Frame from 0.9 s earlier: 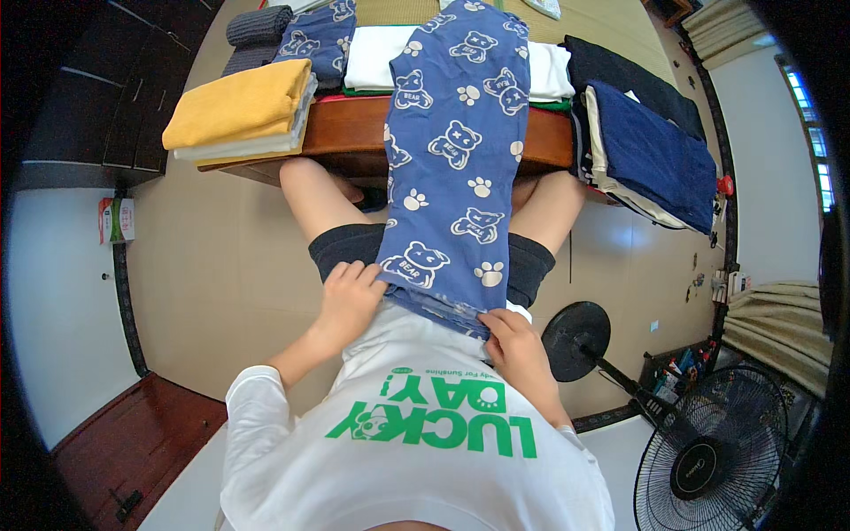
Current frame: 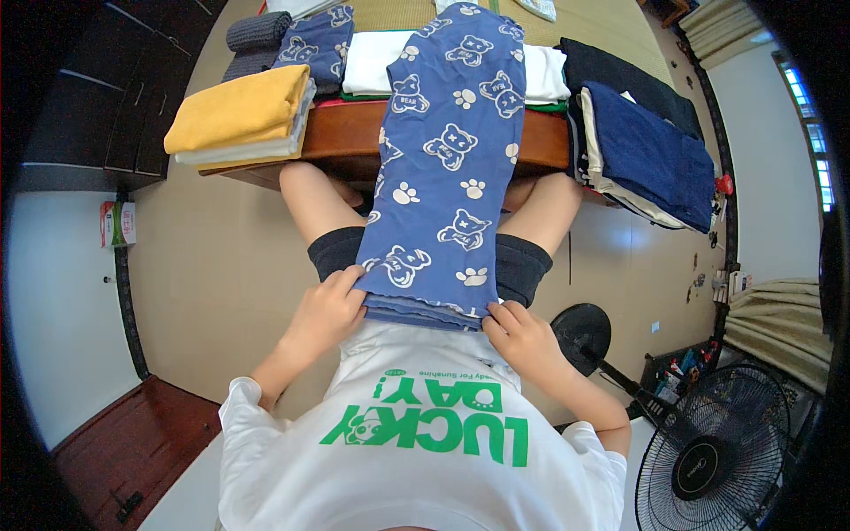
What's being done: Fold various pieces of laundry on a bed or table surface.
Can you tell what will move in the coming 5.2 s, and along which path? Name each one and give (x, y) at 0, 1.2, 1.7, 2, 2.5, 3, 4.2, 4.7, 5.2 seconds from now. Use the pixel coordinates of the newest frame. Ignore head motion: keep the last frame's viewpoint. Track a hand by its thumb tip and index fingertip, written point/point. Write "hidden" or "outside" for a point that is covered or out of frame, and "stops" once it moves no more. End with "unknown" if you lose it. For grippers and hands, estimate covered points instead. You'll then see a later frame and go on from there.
blue bear-print pants: (445, 162) (445, 170) (450, 191) (453, 223) (443, 149) (444, 122) (444, 123) (443, 139) (446, 153)
left hand: (358, 309)/(357, 293) (349, 332)/(349, 313) (336, 362)/(340, 348) (321, 448)/(346, 443) (325, 245)/(361, 213) (417, 67)/(421, 73) (398, 185)/(373, 171) (392, 195)/(383, 186) (373, 205)/(368, 192)
right hand: (496, 336)/(494, 325) (507, 343)/(512, 340) (537, 402)/(541, 395) (556, 485)/(563, 476) (594, 275)/(602, 257) (499, 76)/(511, 82) (555, 233)/(566, 226) (486, 201)/(488, 196) (513, 232)/(513, 218)

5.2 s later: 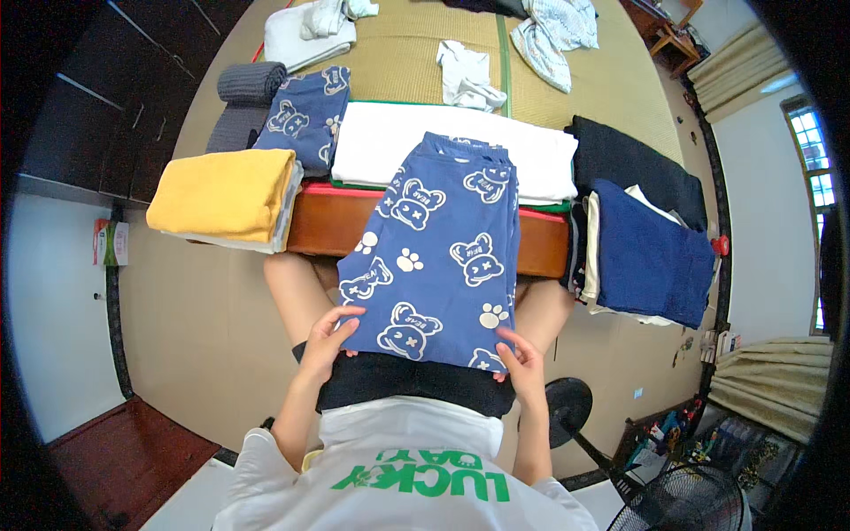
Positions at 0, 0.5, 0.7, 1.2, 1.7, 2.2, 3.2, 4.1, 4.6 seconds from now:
blue bear-print pants: (436, 255) (436, 195) (442, 199) (438, 206) (427, 251) (417, 269) (315, 117) (307, 117) (307, 117)
left hand: (356, 322)/(352, 303) (358, 144)/(351, 142) (370, 214)/(356, 195) (423, 250)/(440, 245) (400, 260)/(416, 253) (404, 296)/(417, 268) (269, 128)/(266, 110) (452, 225)/(457, 195) unknown
right hand: (496, 351)/(499, 333) (526, 163)/(529, 165) (500, 218)/(529, 209) (483, 255)/(486, 245) (445, 318)/(441, 302) (501, 286)/(456, 287) (337, 133)/(353, 113) (477, 138)/(482, 120) (476, 146)/(483, 129)

